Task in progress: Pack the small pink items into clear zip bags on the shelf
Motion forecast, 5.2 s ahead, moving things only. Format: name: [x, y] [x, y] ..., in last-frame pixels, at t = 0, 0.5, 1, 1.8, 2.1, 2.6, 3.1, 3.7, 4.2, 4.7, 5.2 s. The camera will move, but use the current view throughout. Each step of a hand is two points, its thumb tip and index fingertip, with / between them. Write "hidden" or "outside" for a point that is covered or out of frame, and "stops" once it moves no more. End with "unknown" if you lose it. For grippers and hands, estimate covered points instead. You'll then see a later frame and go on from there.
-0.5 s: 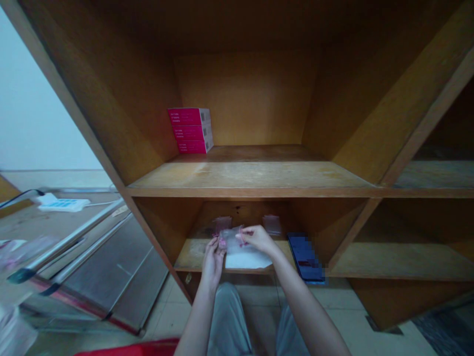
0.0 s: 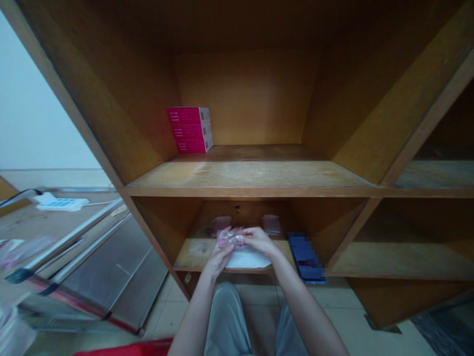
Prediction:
small clear zip bag: [230, 238] [231, 238] [229, 237] [237, 239] [238, 238] [239, 238] [238, 239] [236, 233] [241, 239] [243, 245] [245, 248]
left hand: [234, 246]/[231, 231] [233, 242]/[230, 232] [230, 242]/[228, 234] [243, 246]/[242, 235] [243, 246]/[241, 234] [244, 245]/[242, 232] [240, 244]/[236, 231] [241, 239]/[231, 223] [226, 235]/[225, 228] [237, 235]/[237, 233] [239, 235]/[239, 235]
right hand: [239, 239]/[235, 239] [243, 234]/[240, 234] [257, 223]/[247, 222] [250, 226]/[241, 228] [251, 226]/[241, 228] [255, 226]/[245, 227] [259, 227]/[250, 225] [246, 236]/[245, 233] [252, 234]/[253, 234] [249, 237]/[247, 237] [251, 238]/[250, 238]

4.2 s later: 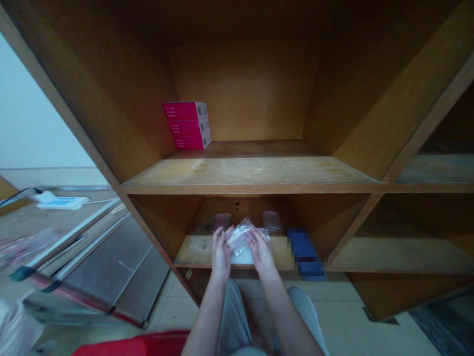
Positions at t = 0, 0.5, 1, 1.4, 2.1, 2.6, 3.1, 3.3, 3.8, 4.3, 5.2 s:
small clear zip bag: [241, 236] [242, 243] [243, 245] [243, 247] [242, 239] [259, 221] [267, 220] stops
small clear zip bag: [222, 220] [222, 220] [222, 220] [222, 220] [222, 220] [222, 220] [222, 220] [222, 220] [222, 220] [222, 222] [230, 228]
left hand: [225, 233]/[224, 226] [236, 232]/[237, 230] [238, 233]/[238, 232] [242, 235]/[242, 235] [235, 234]/[239, 230] [228, 234]/[224, 227] [221, 239]/[221, 235] [220, 240]/[221, 236] [223, 234]/[221, 227] [221, 232]/[222, 229] [220, 232]/[220, 228]
right hand: [252, 231]/[252, 231] [248, 234]/[246, 234] [251, 235]/[249, 235] [245, 236]/[245, 236] [256, 231]/[250, 226] [262, 225]/[261, 220] unknown

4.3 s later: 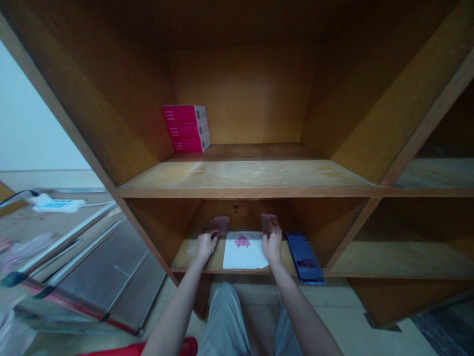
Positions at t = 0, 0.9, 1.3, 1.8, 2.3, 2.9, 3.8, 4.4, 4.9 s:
small clear zip bag: [220, 225] [228, 232] [227, 237] stops
left hand: [219, 235]/[221, 232] [218, 236]/[218, 232] [225, 244]/[221, 231] [230, 240]/[231, 241] [227, 242]/[229, 245] [225, 243]/[226, 247] [220, 241]/[221, 239] [221, 241]/[221, 234] [220, 240]/[218, 231]
right hand: [268, 233]/[269, 220] [248, 229]/[245, 226] [236, 235]/[235, 236] [234, 241]/[233, 247] [233, 241]/[232, 244] [236, 240]/[233, 237] [233, 240]/[234, 246] [236, 239]/[234, 242] [234, 244]/[237, 251]

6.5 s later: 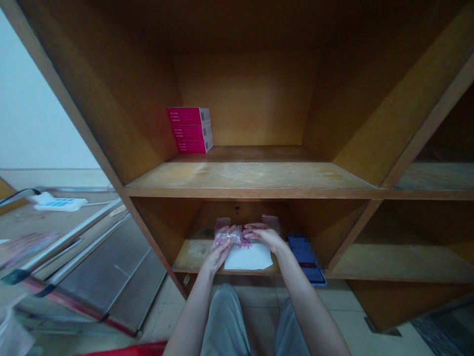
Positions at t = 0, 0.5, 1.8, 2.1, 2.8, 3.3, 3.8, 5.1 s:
small clear zip bag: [229, 236] [231, 239] [235, 242] [231, 242] [225, 234] [236, 236] [238, 251] [244, 247]
left hand: [230, 241]/[228, 226] [232, 243]/[230, 229] [237, 245]/[235, 231] [234, 246]/[231, 233] [233, 240]/[223, 226] [234, 247]/[223, 230] [231, 241]/[232, 238] [241, 238]/[242, 236]
right hand: [249, 229]/[244, 228] [259, 228]/[252, 222] [258, 230]/[247, 226] [258, 231]/[247, 227] [242, 236]/[237, 238] [251, 236]/[249, 237] [248, 244]/[247, 245] [250, 236]/[248, 236]

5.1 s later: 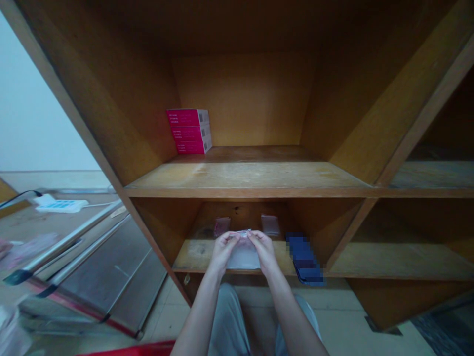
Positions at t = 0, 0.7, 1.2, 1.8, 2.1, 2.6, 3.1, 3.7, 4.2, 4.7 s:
small clear zip bag: [243, 246] [242, 244] [242, 243] [241, 234] [264, 220] [266, 221] stops
left hand: [240, 237]/[240, 236] [240, 239]/[242, 238] [234, 238]/[237, 237] [237, 241]/[236, 235] [228, 243]/[226, 237] [221, 243]/[220, 238] [223, 236]/[222, 230] [224, 234]/[225, 232] [212, 221]/[213, 220] [210, 228]/[212, 225]
right hand: [249, 235]/[246, 236] [245, 237]/[244, 238] [250, 234]/[246, 234] [251, 237]/[249, 233] [267, 224]/[267, 220] unknown

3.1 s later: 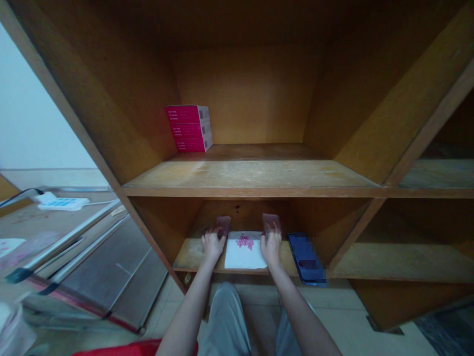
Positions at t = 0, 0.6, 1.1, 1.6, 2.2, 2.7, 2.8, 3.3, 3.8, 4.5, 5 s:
small clear zip bag: [223, 224] [222, 224] [215, 220] [225, 226] [226, 232] [222, 234] [222, 234] [224, 235] [224, 235] [225, 235] [228, 237]
left hand: [224, 236]/[223, 229] [224, 233]/[225, 231] [212, 220]/[213, 219] [211, 227]/[213, 225] [225, 239]/[217, 225] unknown
right hand: [266, 235]/[266, 223] [265, 236]/[263, 224] [265, 236]/[263, 225] [262, 232]/[258, 225] [241, 229]/[239, 230] [234, 234]/[231, 236] [234, 234]/[231, 238] [233, 235]/[231, 239] [231, 235]/[231, 238] [234, 238]/[233, 241] [239, 236]/[238, 239]

